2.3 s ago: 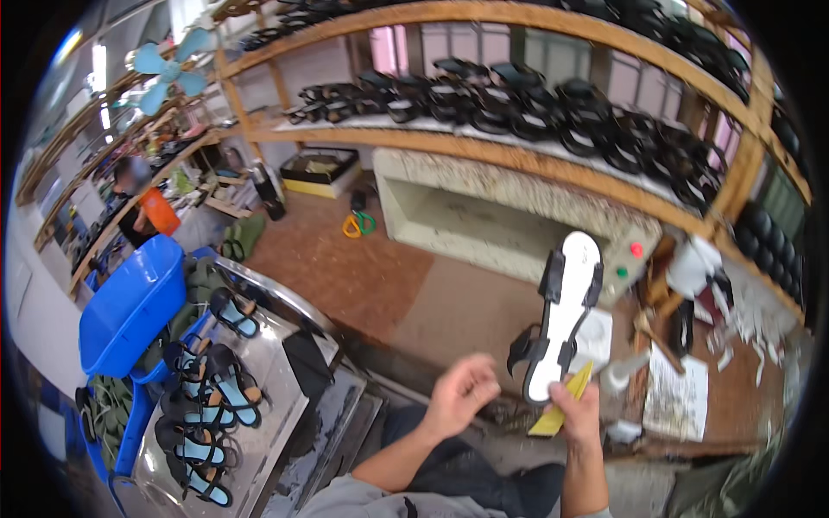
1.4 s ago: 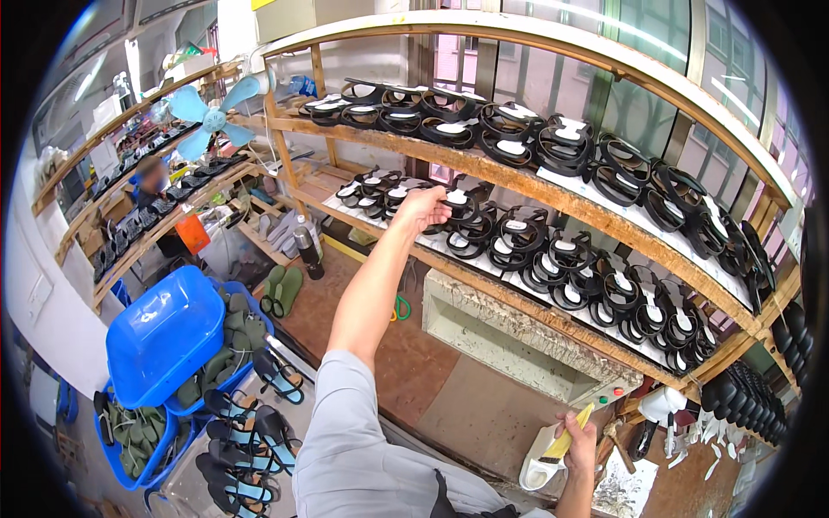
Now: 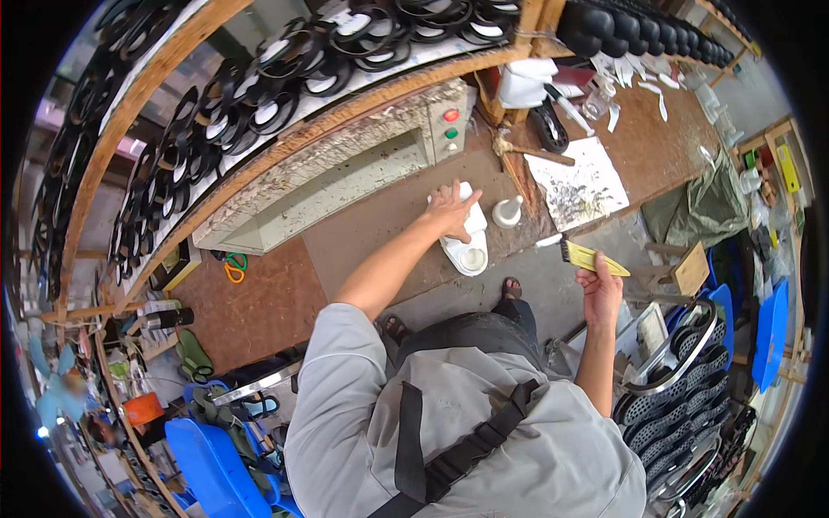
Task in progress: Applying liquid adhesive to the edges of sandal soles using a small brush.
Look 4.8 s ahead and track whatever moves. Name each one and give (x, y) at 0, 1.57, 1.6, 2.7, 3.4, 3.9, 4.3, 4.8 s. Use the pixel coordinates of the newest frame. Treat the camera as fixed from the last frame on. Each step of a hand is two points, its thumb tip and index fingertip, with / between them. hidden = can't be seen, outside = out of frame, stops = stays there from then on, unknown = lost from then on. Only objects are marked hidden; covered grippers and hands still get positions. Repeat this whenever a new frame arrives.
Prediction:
yellow glue brush: (593, 260) (568, 217) (568, 218) (573, 243) (338, 264) (319, 287) (333, 278) (372, 258)
white plastic glue dispenser: (461, 231) (412, 254) (403, 254) (463, 218) stops
pair of black sandals with blue insoles: hidden hidden hidden hidden (324, 488) (329, 476) (331, 498) (275, 356)
left hand: (465, 244)/(478, 195) (383, 255)/(363, 230) (379, 256)/(364, 230) (476, 233)/(454, 185) (323, 471)/(324, 500) (308, 446)/(306, 466) (317, 492)/(319, 495) (296, 368)/(286, 366)
right hand: (601, 256)/(591, 255) (575, 213)/(567, 214) (576, 211)/(568, 212) (581, 242)/(574, 241) (331, 254)/(335, 260) (310, 279)/(316, 282) (325, 269)/(332, 275) (369, 254)/(368, 252)

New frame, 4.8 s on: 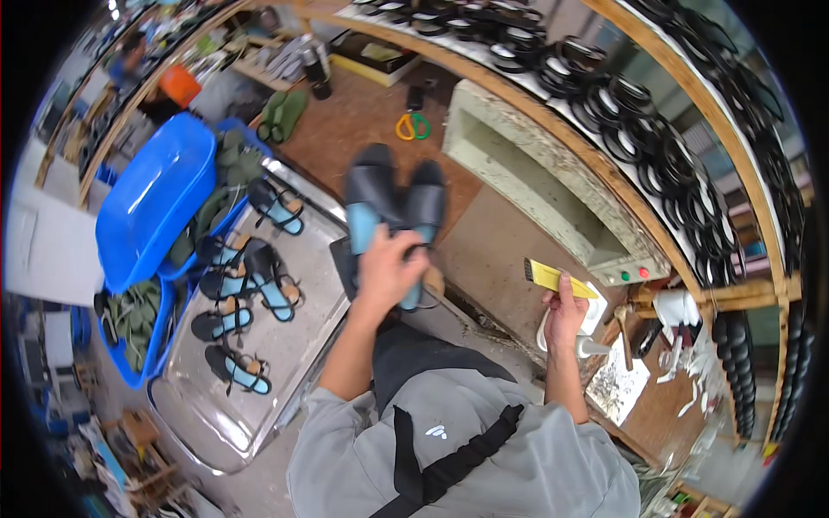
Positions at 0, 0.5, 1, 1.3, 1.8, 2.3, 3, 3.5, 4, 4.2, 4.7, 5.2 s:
yellow glue brush: (560, 280) (576, 339) (489, 323) (499, 337) (461, 359) (511, 353) (566, 359) (562, 357) (549, 378) (549, 380) (531, 410) (531, 414)
pair of black sandals with blue insoles: (394, 220) (477, 220) stops
black sandal with blue insole and printed white underside: (238, 369) (238, 369) (238, 368) (244, 377) (445, 410) (474, 399) (490, 349) (497, 348) (512, 364) (510, 373) (506, 383) (510, 385)
left hand: (420, 255)/(416, 243) (444, 279)/(438, 255) (250, 387)/(247, 371) (264, 394)/(259, 393) (443, 397)/(453, 389) (474, 378)/(487, 390) (492, 331)/(503, 337) (500, 331)/(511, 337) (511, 349)/(523, 358) (511, 357)/(523, 370) (505, 371)/(521, 374) (512, 373)/(523, 383)
right hand: (566, 277)/(559, 274) (584, 342)/(579, 334) (497, 326)/(487, 319) (506, 345)/(499, 333) (453, 364)/(455, 348) (504, 357)/(517, 344) (564, 357)/(565, 353) (559, 353)/(558, 351) (546, 378)/(550, 374) (546, 381)/(551, 376) (529, 411)/(534, 405) (526, 416)/(533, 411)

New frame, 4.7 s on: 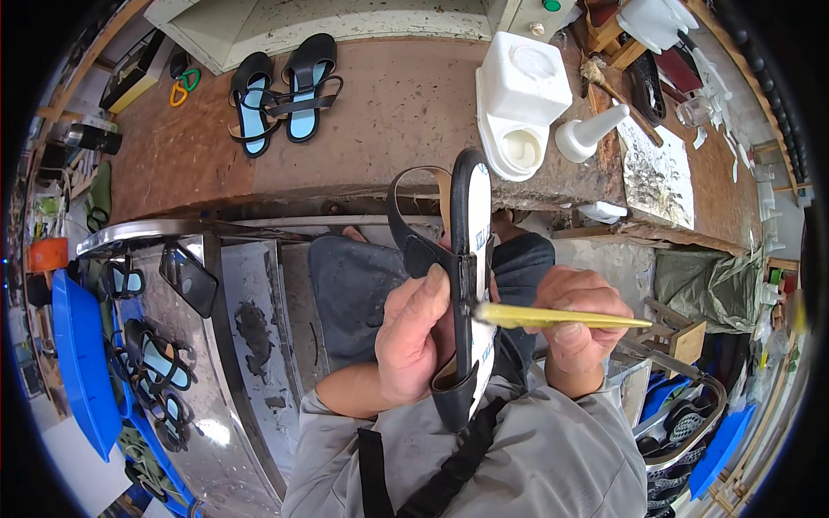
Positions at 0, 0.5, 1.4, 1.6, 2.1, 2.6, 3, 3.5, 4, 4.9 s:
yellow glue brush: (560, 316) (564, 330) (574, 374) (572, 400) (568, 390) (587, 320) (590, 283) (533, 279) (564, 168) (573, 228)
black sandal with blue insole and printed white underside: (462, 289) (468, 295) (470, 311) (471, 316) (471, 319) (473, 331) (394, 244) (404, 199) (406, 151) (453, 191)
left hand: (424, 270)/(482, 247) (432, 265)/(492, 266) (417, 281)/(481, 269) (424, 293)/(487, 275) (426, 303)/(481, 278) (429, 319)/(488, 296) (329, 212)/(395, 192) (428, 283)/(438, 248) (418, 179)/(421, 185) (449, 263)/(460, 257)
right hand: (557, 322)/(560, 301) (555, 341)/(565, 320) (569, 382)/(578, 366) (566, 401)/(570, 387) (562, 392)/(568, 377) (576, 329)/(586, 312) (607, 273)/(594, 260) (522, 256)/(504, 261) (554, 167)/(550, 162) (572, 229)/(565, 214)

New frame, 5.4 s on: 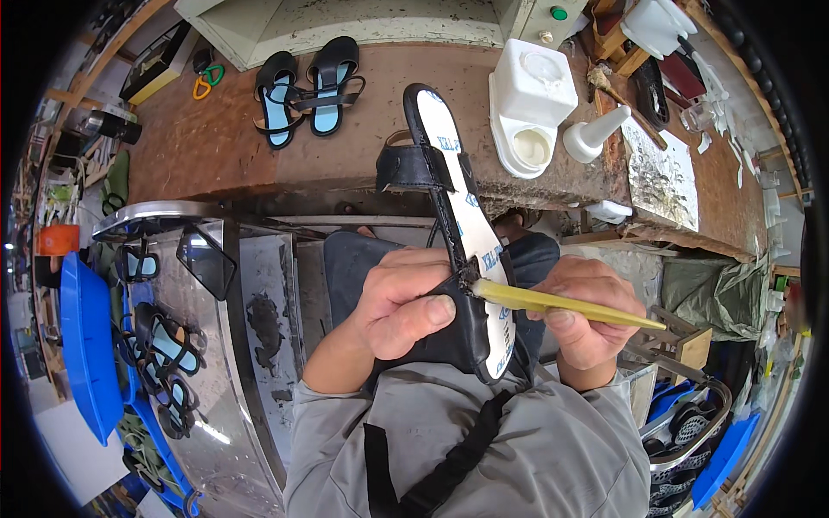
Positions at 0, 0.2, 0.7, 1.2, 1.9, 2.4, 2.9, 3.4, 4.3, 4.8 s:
yellow glue brush: (565, 306) (563, 328) (568, 363) (585, 392) (590, 363) (552, 272) (535, 238) (508, 262) (557, 164) (582, 170)
black sandal with blue insole and printed white underside: (456, 233) (453, 245) (464, 260) (477, 262) (472, 275) (463, 275) (399, 327) (367, 232) (455, 204) (474, 184)
left hand: (453, 314)/(472, 291) (447, 323)/(462, 303) (452, 318)/(456, 314) (474, 319)/(477, 318) (474, 363)/(480, 352) (430, 359)/(455, 331) (328, 345)/(340, 354) (323, 277)/(300, 230) (433, 188)/(450, 177) (454, 176)/(472, 167)
right hand: (541, 311)/(549, 290) (540, 336)/(549, 315) (545, 368)/(557, 348) (567, 396)/(575, 379) (569, 377)/(577, 354) (543, 291)/(551, 266) (514, 221)/(499, 224) (498, 230)/(475, 235) (547, 163)/(547, 160) (579, 166)/(574, 167)

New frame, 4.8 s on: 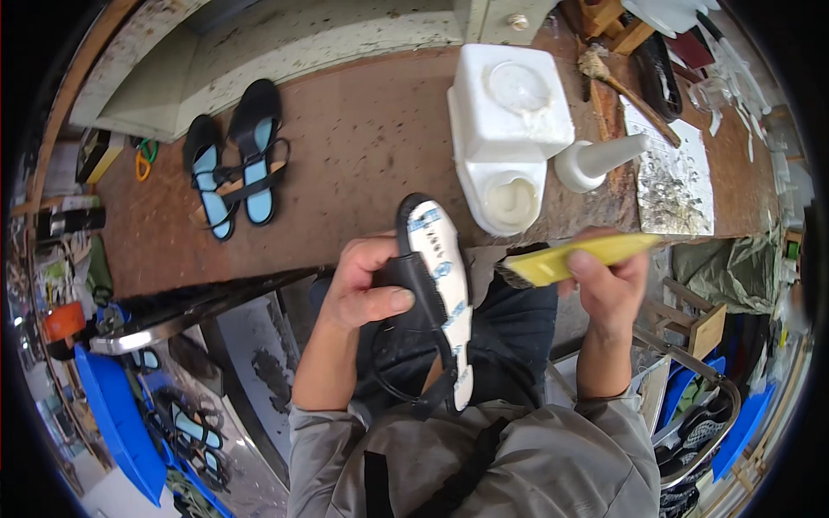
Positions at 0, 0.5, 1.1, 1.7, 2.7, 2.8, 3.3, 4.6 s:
yellow glue brush: (578, 256) (562, 384) (563, 458) (596, 429) (585, 282) (564, 342) hidden (579, 462)
black sandal with blue insole and printed white underside: (433, 300) (455, 405) (468, 451) (476, 471) (458, 338) (464, 354) (469, 409) (460, 458)
left hand: (404, 302)/(430, 266) (433, 420)/(465, 367) (449, 460)/(480, 410) (460, 497)/(484, 443) (433, 323)/(434, 250) (444, 336)/(444, 259) (451, 395)/(453, 312) (448, 467)/(450, 397)
right hand: (574, 254)/(568, 249) (541, 393)/(554, 369) (545, 463)/(560, 448) (584, 443)/(587, 428) (575, 279)/(571, 268) (552, 351)/(557, 327) unknown

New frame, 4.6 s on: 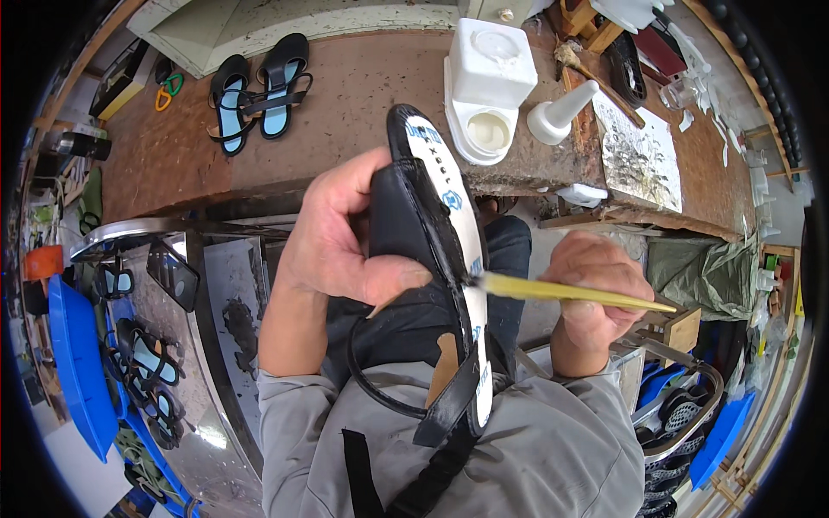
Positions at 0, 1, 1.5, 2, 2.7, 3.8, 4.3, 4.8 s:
yellow glue brush: (570, 294) (476, 266) (455, 270) (477, 235) (530, 148) (553, 333) (554, 306) (484, 291)
black sandal with blue insole and printed white underside: (440, 269) (294, 163) (290, 157) (342, 137) (396, 138) (395, 188) (386, 231) (357, 175)
left hand: (427, 284)/(431, 185) (217, 188)/(184, 83) (326, 268)/(356, 137) (371, 206)/(383, 205) (410, 183)/(414, 200) (416, 289)/(418, 304) (426, 342)/(419, 343) (365, 275)/(389, 274)
right hand: (556, 304)/(563, 277) (455, 240)/(447, 249) (437, 242)/(429, 251) (466, 201)/(450, 225) (524, 146)/(520, 147) (532, 340)/(537, 318) (540, 312)/(540, 301) (470, 282)/(457, 281)

